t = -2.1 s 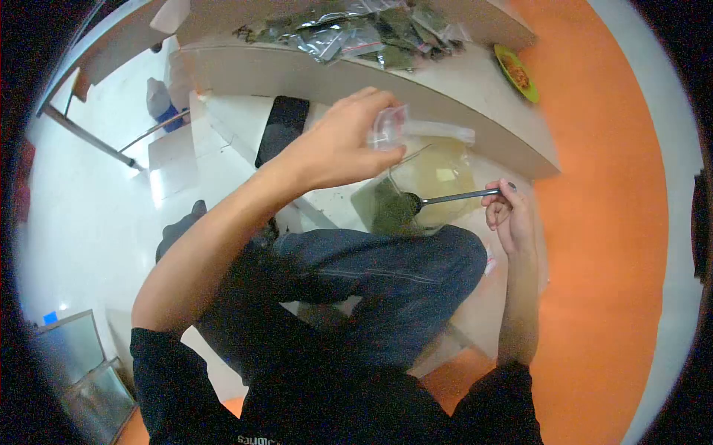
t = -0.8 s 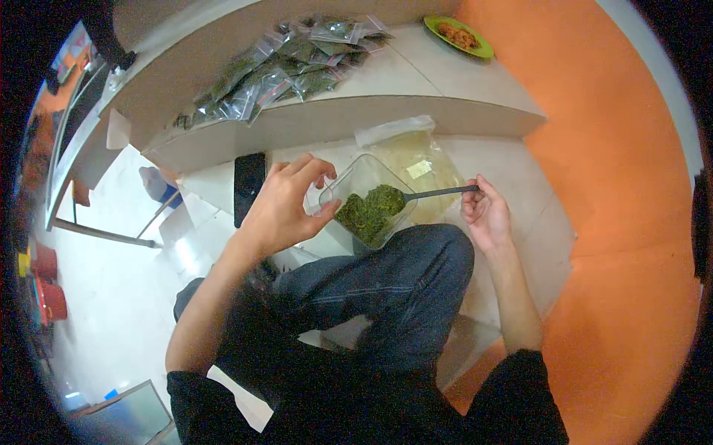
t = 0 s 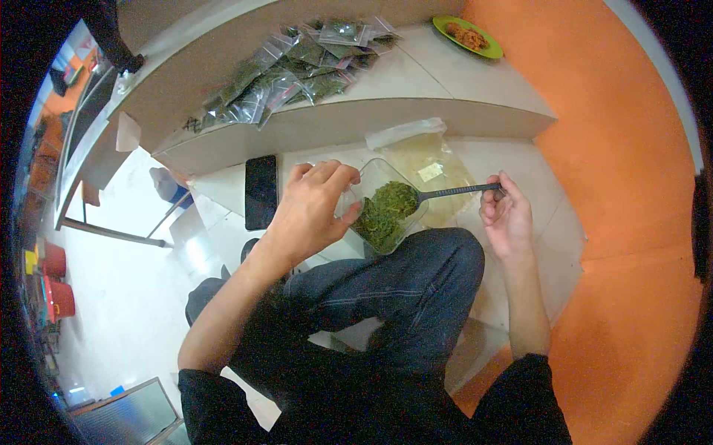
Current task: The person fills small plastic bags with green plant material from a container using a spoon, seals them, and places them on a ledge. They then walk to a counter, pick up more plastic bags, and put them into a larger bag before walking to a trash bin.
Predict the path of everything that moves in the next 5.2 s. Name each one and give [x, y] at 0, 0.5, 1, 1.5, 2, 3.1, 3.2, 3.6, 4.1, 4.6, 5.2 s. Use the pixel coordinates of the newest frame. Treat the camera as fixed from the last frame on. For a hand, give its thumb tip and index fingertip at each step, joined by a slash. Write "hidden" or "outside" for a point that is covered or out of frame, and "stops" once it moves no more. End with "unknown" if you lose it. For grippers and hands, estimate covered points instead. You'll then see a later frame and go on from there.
black long-handled spoon: [446, 192] [436, 192] [425, 203] [450, 204] [424, 214] [346, 228] [337, 230] stops
small clear zip bag: [349, 201] [364, 199] [367, 201] [353, 198] [327, 180] [237, 181] [241, 196] [252, 194] [259, 205] [265, 215] [268, 221]
left hand: [351, 206]/[355, 180] [361, 217]/[374, 180] [385, 211]/[384, 179] [389, 211]/[386, 167] [346, 155]/[353, 121] [206, 146]/[241, 165] [219, 155]/[249, 174] [255, 178]/[251, 171] [264, 190]/[260, 178] [258, 203]/[257, 189] [263, 213]/[259, 204]
right hand: [506, 173]/[492, 179] [494, 174]/[477, 179] [475, 209]/[466, 207] [524, 221]/[517, 217] [463, 226]/[461, 213] [257, 181]/[264, 171] [259, 167]/[262, 159] [268, 168]/[268, 160] [287, 176]/[285, 171] [295, 185]/[293, 179] [294, 192]/[288, 188]

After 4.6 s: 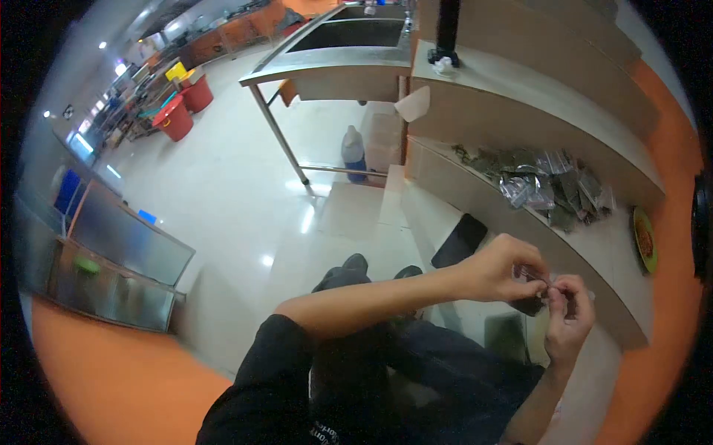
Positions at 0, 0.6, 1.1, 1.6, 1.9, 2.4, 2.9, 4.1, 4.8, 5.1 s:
small clear zip bag: [530, 296] [525, 298] [530, 297] [530, 294] [523, 302] [523, 296] [529, 269] [566, 186] stops
small clear zip bag: hidden hidden hidden hidden hidden hidden hidden [498, 270] [545, 255] [540, 237]
left hand: [539, 289]/[541, 279] [531, 294]/[532, 286] [534, 292]/[536, 283] [532, 288]/[532, 278] [532, 294]/[533, 286] [528, 288]/[529, 279] [523, 244]/[520, 240] [491, 286]/[489, 283] [533, 261]/[533, 256] [539, 270]/[540, 265]
right hand: [551, 293]/[555, 289] [546, 295]/[548, 291] [549, 295]/[552, 287] [549, 295]/[553, 288] [547, 294]/[549, 292] [535, 291]/[542, 286] [555, 272]/[561, 271] [592, 229]/[590, 223] [551, 261]/[553, 261] [550, 264]/[549, 259]

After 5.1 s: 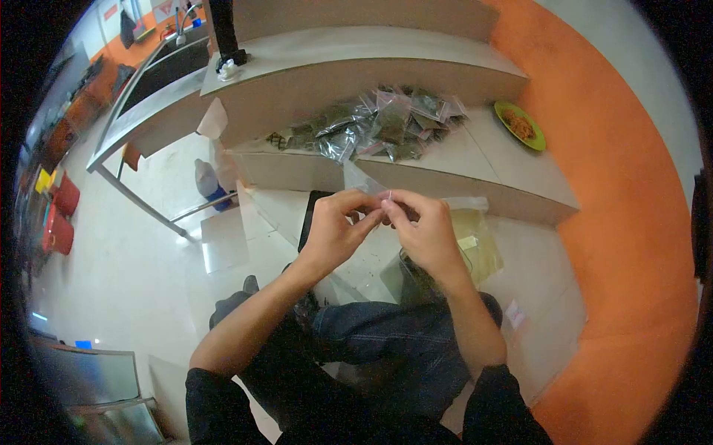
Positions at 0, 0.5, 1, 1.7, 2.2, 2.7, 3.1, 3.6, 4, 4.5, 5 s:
small clear zip bag: [363, 182] [368, 190] [371, 185] [381, 194] [378, 207] [368, 200] [380, 194] [374, 208] [377, 217] [396, 231] [391, 235]
clear plastic container of green herbs: [413, 276] [413, 276] [413, 276] [413, 276] [413, 276] [413, 276] [413, 276] [413, 276] [413, 276] [425, 270] [420, 254]
left hand: [381, 213]/[379, 208] [378, 217]/[377, 216] [378, 212]/[376, 204] [369, 201]/[360, 195] [370, 208]/[371, 197] [363, 196]/[359, 191] [363, 203]/[363, 199] [377, 223]/[381, 175] [381, 219]/[395, 189] [398, 244]/[411, 217] [397, 247]/[396, 215]
right hand: [386, 203]/[386, 198] [388, 207]/[387, 205] [383, 203]/[384, 201] [392, 212]/[404, 214] [390, 211]/[395, 201] [372, 231]/[375, 217] [397, 206]/[391, 200] [387, 213]/[386, 201] [402, 237]/[407, 206] [451, 276]/[456, 265] [445, 256]/[449, 232]

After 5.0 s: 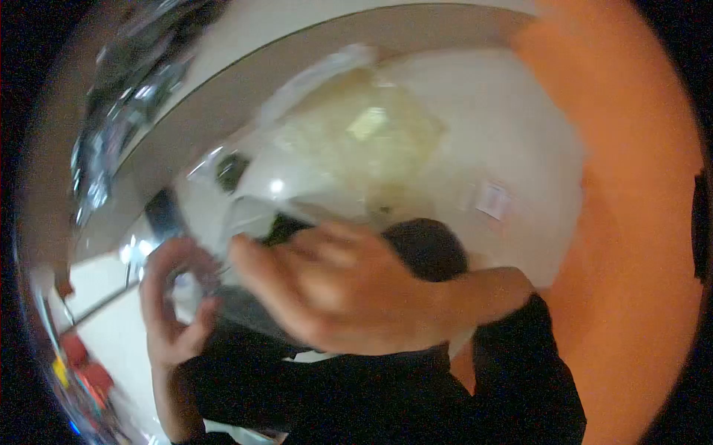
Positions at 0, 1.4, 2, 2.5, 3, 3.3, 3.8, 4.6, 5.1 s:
black long-handled spoon: hidden [324, 267] [339, 234] [385, 193] [388, 180] [402, 180] [374, 186] [341, 277] [365, 224]
small clear zip bag: [189, 291] [200, 302] [171, 351] [182, 363] [202, 356] [198, 344] [258, 322] [198, 361] [156, 386]
clear plastic container of green herbs: [273, 239] [314, 214] stops
left hand: [211, 299]/[181, 239] [236, 304]/[194, 257] [191, 353]/[155, 337] [211, 364]/[152, 338] [221, 351]/[168, 317] [223, 331]/[163, 299] [269, 321]/[238, 272] [264, 363]/[161, 318] [100, 376]/[64, 299]
right hand: [277, 296]/[252, 243] [309, 297]/[310, 281] [400, 215]/[386, 208] [496, 172]/[474, 168] [491, 163]/[474, 165] [513, 172]/[495, 172] [514, 168]/[491, 168] outside [471, 365]/[462, 337]

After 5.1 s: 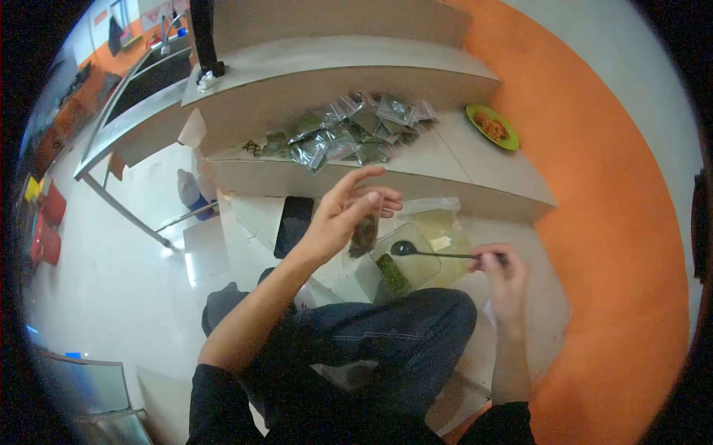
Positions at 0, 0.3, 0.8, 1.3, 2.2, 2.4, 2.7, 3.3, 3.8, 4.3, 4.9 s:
black long-handled spoon: [446, 255] [387, 249] stops
small clear zip bag: [364, 228] [350, 236] [302, 228] [316, 248] [327, 259] [329, 263] [326, 261] [321, 266] [309, 223] [316, 217] [321, 213]
left hand: [376, 194]/[384, 170] [332, 170]/[364, 150] [286, 200]/[286, 190] [312, 241]/[311, 229] [311, 255]/[307, 249] [316, 257]/[313, 252] [315, 259]/[312, 252] [313, 256]/[313, 247] [282, 212]/[282, 204] [268, 197]/[270, 185] [193, 235]/[192, 218]
right hand: [488, 254]/[485, 253] [408, 246]/[415, 234] [314, 242]/[321, 239] [331, 229]/[332, 229] [354, 242]/[354, 239] [352, 248]/[351, 241] [349, 249]/[347, 244] [340, 251]/[344, 249] [326, 207]/[331, 202] [306, 185]/[319, 178] [327, 218]/[330, 220]

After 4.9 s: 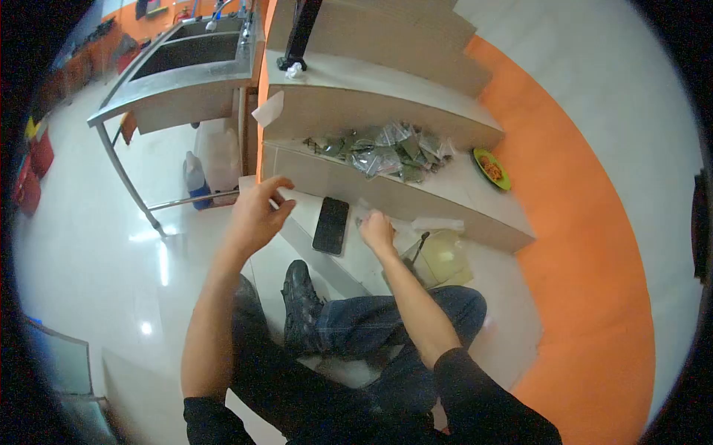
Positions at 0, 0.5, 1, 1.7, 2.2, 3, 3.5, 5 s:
small clear zip bag: [364, 215] [428, 138] hidden hidden hidden hidden hidden hidden
left hand: [290, 202]/[290, 187] [188, 247]/[187, 239] [205, 403]/[211, 403] [144, 364]/[150, 366] unknown
right hand: [370, 220]/[370, 222] [423, 122]/[428, 125] [269, 265]/[273, 262] [93, 314]/[95, 308] [70, 242]/[76, 241] unknown

